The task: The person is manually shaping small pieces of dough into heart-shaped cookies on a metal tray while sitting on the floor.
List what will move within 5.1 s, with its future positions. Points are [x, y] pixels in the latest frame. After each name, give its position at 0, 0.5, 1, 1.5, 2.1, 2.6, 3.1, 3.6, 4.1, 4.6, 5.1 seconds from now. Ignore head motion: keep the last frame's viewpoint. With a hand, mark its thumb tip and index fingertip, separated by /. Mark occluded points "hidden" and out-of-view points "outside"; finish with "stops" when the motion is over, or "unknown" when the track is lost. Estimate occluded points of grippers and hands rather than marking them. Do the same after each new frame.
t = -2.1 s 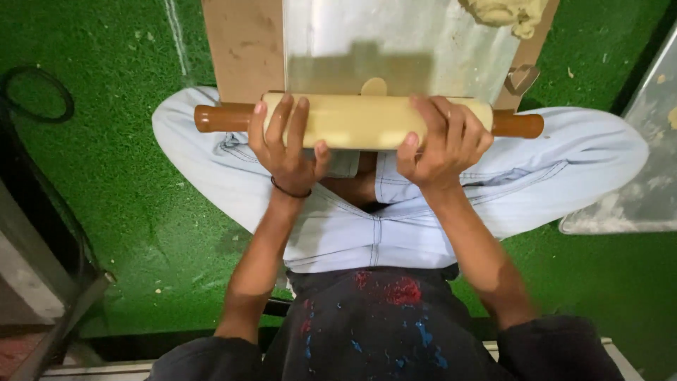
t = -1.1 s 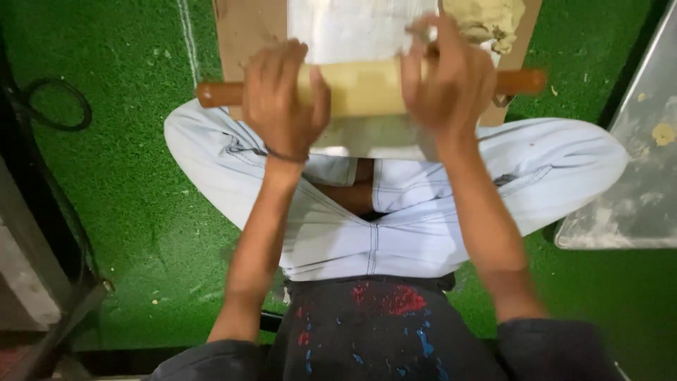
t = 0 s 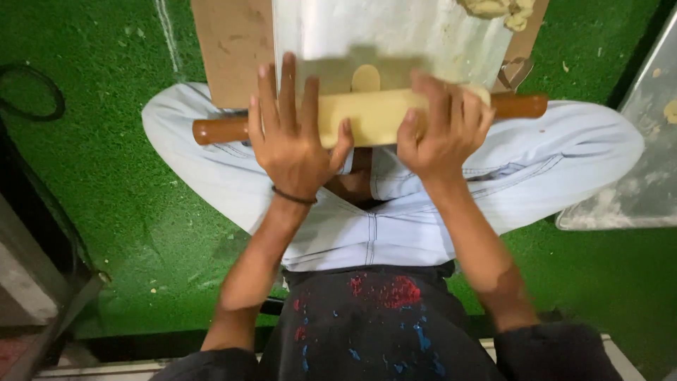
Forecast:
rolling pin with brown handles: [370, 117] [373, 105] [371, 102] [370, 100] [378, 102] [377, 105] [379, 122] [383, 118] [372, 119] [370, 94] [364, 102]
flat dough piece for heart cookie: [366, 79] [366, 79] [366, 79] [366, 79] [367, 89] [378, 102] [382, 113] [385, 87] [373, 125] stops
left hand: [346, 108]/[313, 70] [345, 78]/[314, 42] unknown
right hand: [412, 100]/[414, 70] [420, 75]/[425, 45] unknown

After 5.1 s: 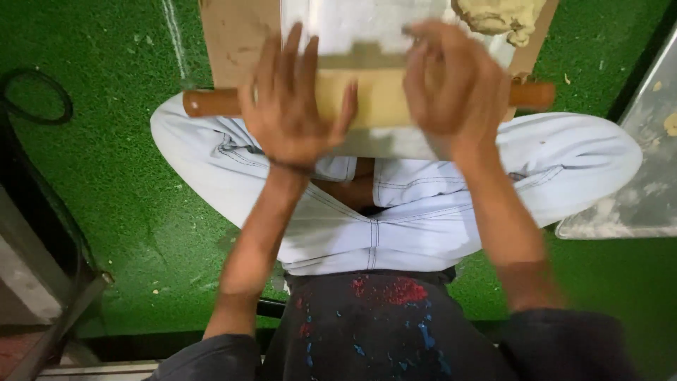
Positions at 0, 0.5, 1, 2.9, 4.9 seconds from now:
rolling pin with brown handles: [370, 99] [371, 85] [374, 81] [384, 46] [372, 95]
left hand: [357, 78]/[312, 32] [362, 54]/[321, 21] [361, 46]/[323, 20] [349, 39]/[311, 8] [329, 108]/[302, 51]
right hand: [417, 57]/[414, 31] [429, 33]/[434, 35] [424, 23]/[436, 50] [506, 89]/[534, 63] [447, 64]/[454, 64]

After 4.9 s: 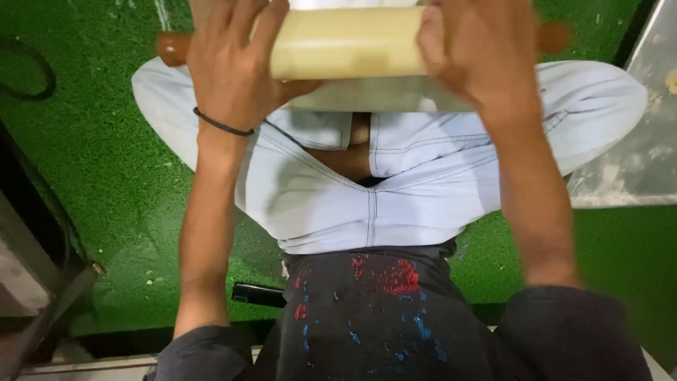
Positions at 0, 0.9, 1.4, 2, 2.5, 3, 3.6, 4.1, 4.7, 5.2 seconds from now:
rolling pin with brown handles: [362, 43] [358, 58] [363, 51] [365, 122] [356, 210] stops
metal heart-shaped cookie cutter: hidden hidden hidden [370, 42] [370, 42] [429, 41] [445, 31] stops
thin dough trimmings: hidden hidden hidden hidden hidden hidden [362, 66] [423, 26] [424, 9] [424, 9]
left hand: [318, 68]/outside [315, 28]/[286, 19] [308, 27]/[287, 16] [309, 118]/[291, 102] [369, 148]/[377, 124] [366, 158]/[368, 142] [367, 159]/[368, 139] stops
right hand: [439, 9]/[446, 11] [434, 29]/[432, 22] [435, 27]/[444, 15] [423, 92]/[438, 105] [371, 74]/[384, 23] [416, 64]/[438, 22] [362, 90]/[365, 89] [426, 44]/[449, 7] [369, 95]/[373, 95] [373, 81]/[375, 75]

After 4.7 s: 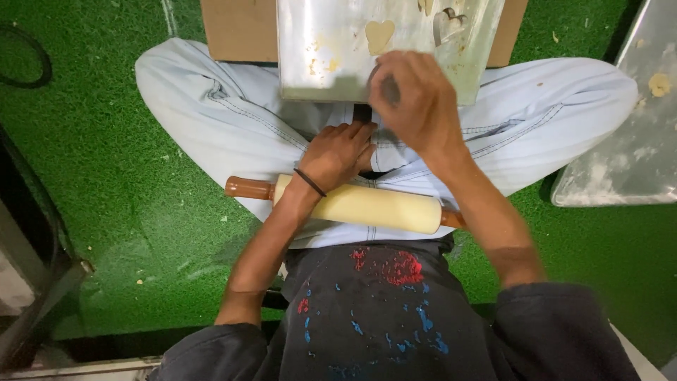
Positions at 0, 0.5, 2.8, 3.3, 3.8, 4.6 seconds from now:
thin dough trimmings: [426, 6] [426, 6] [426, 6] [426, 6] [426, 6] outside
left hand: [372, 147]/[370, 125] [372, 147]/[370, 127] [372, 141]/[372, 115] [374, 140]/[373, 114] [373, 134]/[370, 105] [368, 135]/[368, 110]
right hand: [379, 79]/[383, 77] [382, 67]/[385, 59] unknown

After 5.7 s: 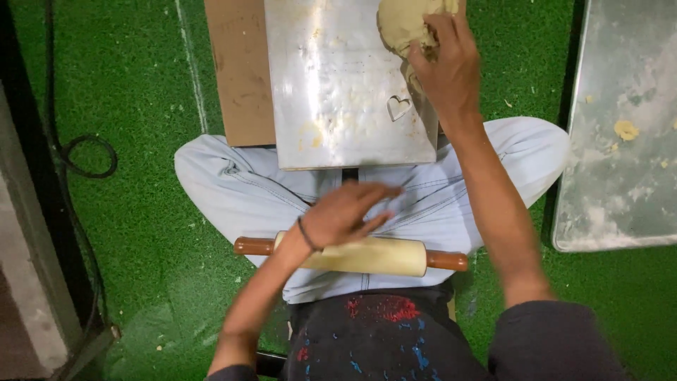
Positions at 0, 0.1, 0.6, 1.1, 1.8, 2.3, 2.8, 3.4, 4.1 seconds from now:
small dough ball: hidden hidden hidden hidden [438, 49] [436, 53] [436, 108] [370, 164] [345, 172]
left hand: [388, 212]/[398, 187] [399, 159]/[410, 129] [421, 29]/outside [419, 18]/outside [418, 14]/outside [418, 13]/outside [406, 30]/[413, 1] [380, 162]/[381, 147] [350, 182]/[342, 155]
right hand: [418, 45]/[427, 20] [420, 45]/[428, 24] [427, 42]/[434, 37] [426, 43]/[436, 27] [436, 57]/[437, 41] [431, 56]/[433, 38] [443, 120]/[437, 96] [376, 173]/[375, 161] [429, 113]/[425, 92]

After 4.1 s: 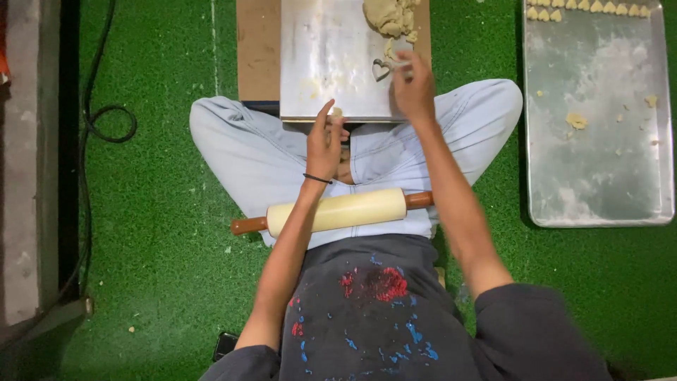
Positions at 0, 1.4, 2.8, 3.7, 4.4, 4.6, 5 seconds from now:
small dough ball: [335, 114] [344, 125] [308, 125] [336, 124] [343, 130] [343, 132] [340, 137]
left hand: [339, 122]/[333, 101] [342, 131]/[346, 121] [307, 125]/[311, 115] [337, 131]/[342, 112] [340, 135]/[346, 118] [342, 138]/[340, 107] [343, 136]/[345, 127]
right hand: [399, 73]/[394, 54] [350, 133]/[349, 126] [365, 113]/[365, 108] [344, 133]/[343, 122] [346, 143]/[348, 125] [347, 142]/[345, 126] [346, 143]/[348, 130]

